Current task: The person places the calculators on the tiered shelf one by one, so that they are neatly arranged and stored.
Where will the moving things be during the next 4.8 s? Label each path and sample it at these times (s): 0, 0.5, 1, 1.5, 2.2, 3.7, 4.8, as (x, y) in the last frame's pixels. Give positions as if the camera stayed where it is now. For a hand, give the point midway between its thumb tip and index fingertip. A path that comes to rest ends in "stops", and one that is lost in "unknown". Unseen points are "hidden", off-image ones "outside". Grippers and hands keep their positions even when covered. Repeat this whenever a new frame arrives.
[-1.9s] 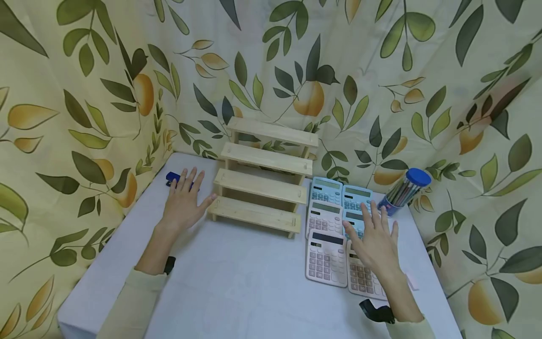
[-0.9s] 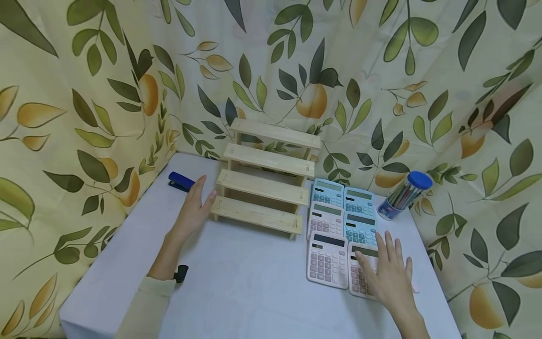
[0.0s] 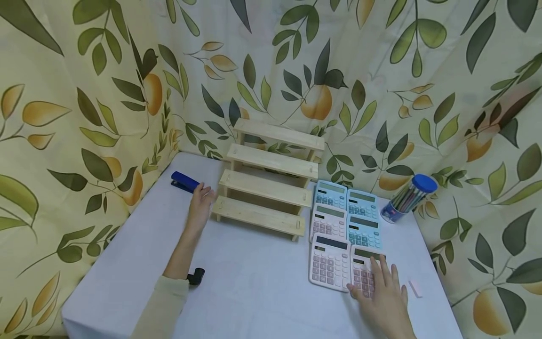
pink calculator: (371, 275) (371, 275) (371, 275) (371, 275) (371, 273) (365, 238) (336, 198)
left hand: (218, 186) (219, 192) (220, 199) (220, 198) (222, 199) stops
right hand: (369, 271) (361, 277) (359, 279) (362, 280) (367, 279) (360, 246) (335, 207)

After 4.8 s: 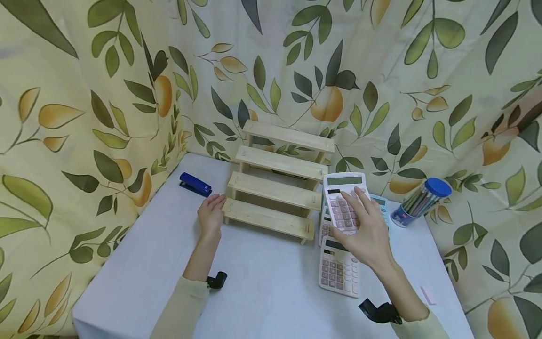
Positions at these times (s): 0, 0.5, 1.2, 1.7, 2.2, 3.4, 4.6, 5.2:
pink calculator: (348, 202) (333, 184) (313, 161) (298, 145) (279, 132) (270, 125) stops
right hand: (346, 211) (332, 194) (312, 171) (297, 153) (278, 138) (267, 128) (312, 162) (342, 196)

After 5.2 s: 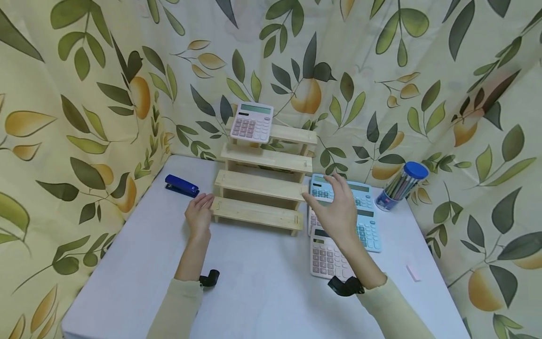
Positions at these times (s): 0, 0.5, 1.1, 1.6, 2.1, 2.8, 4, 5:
pink calculator: (329, 253) (329, 253) (329, 253) (329, 253) (329, 253) (328, 253) (332, 241) (334, 212)
right hand: (324, 186) (334, 214) (337, 244) (329, 260) (331, 260) (329, 258) (333, 248) (337, 220)

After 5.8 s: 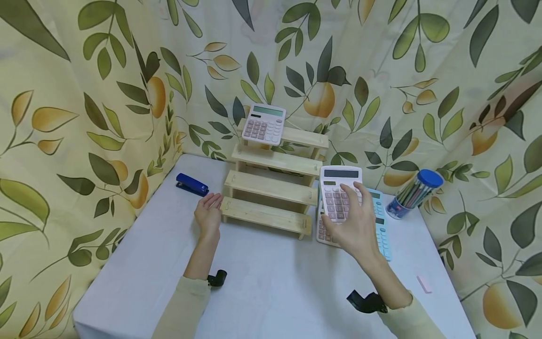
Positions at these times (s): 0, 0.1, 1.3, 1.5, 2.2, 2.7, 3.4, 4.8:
pink calculator: (342, 194) (341, 190) (324, 163) (321, 157) (314, 144) (313, 135) (308, 131) (307, 133)
right hand: (342, 201) (342, 198) (322, 170) (320, 165) (313, 150) (311, 140) (307, 134) (323, 143)

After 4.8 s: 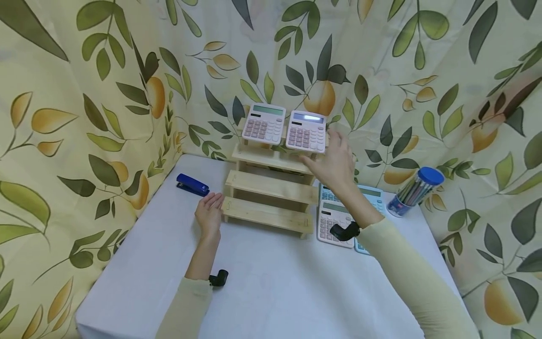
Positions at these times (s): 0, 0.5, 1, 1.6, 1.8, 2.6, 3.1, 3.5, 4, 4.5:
blue calculator: (367, 236) (367, 236) (367, 236) (367, 236) (367, 236) (374, 234) (376, 234) (377, 226) (369, 217) (360, 209)
right hand: (324, 142) (352, 166) (368, 202) (378, 231) (378, 237) (376, 238) (383, 236) (382, 231) (372, 223) (365, 215)

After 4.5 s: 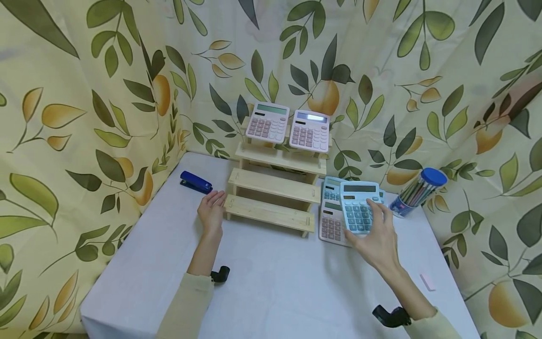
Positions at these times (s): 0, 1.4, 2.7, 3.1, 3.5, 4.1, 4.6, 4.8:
blue calculator: (362, 207) (324, 184) (301, 172) (292, 167) (283, 163) (275, 156) (268, 152) (265, 151)
right hand: (367, 214) (330, 192) (305, 178) (296, 173) (285, 169) (275, 162) (266, 157) (263, 158)

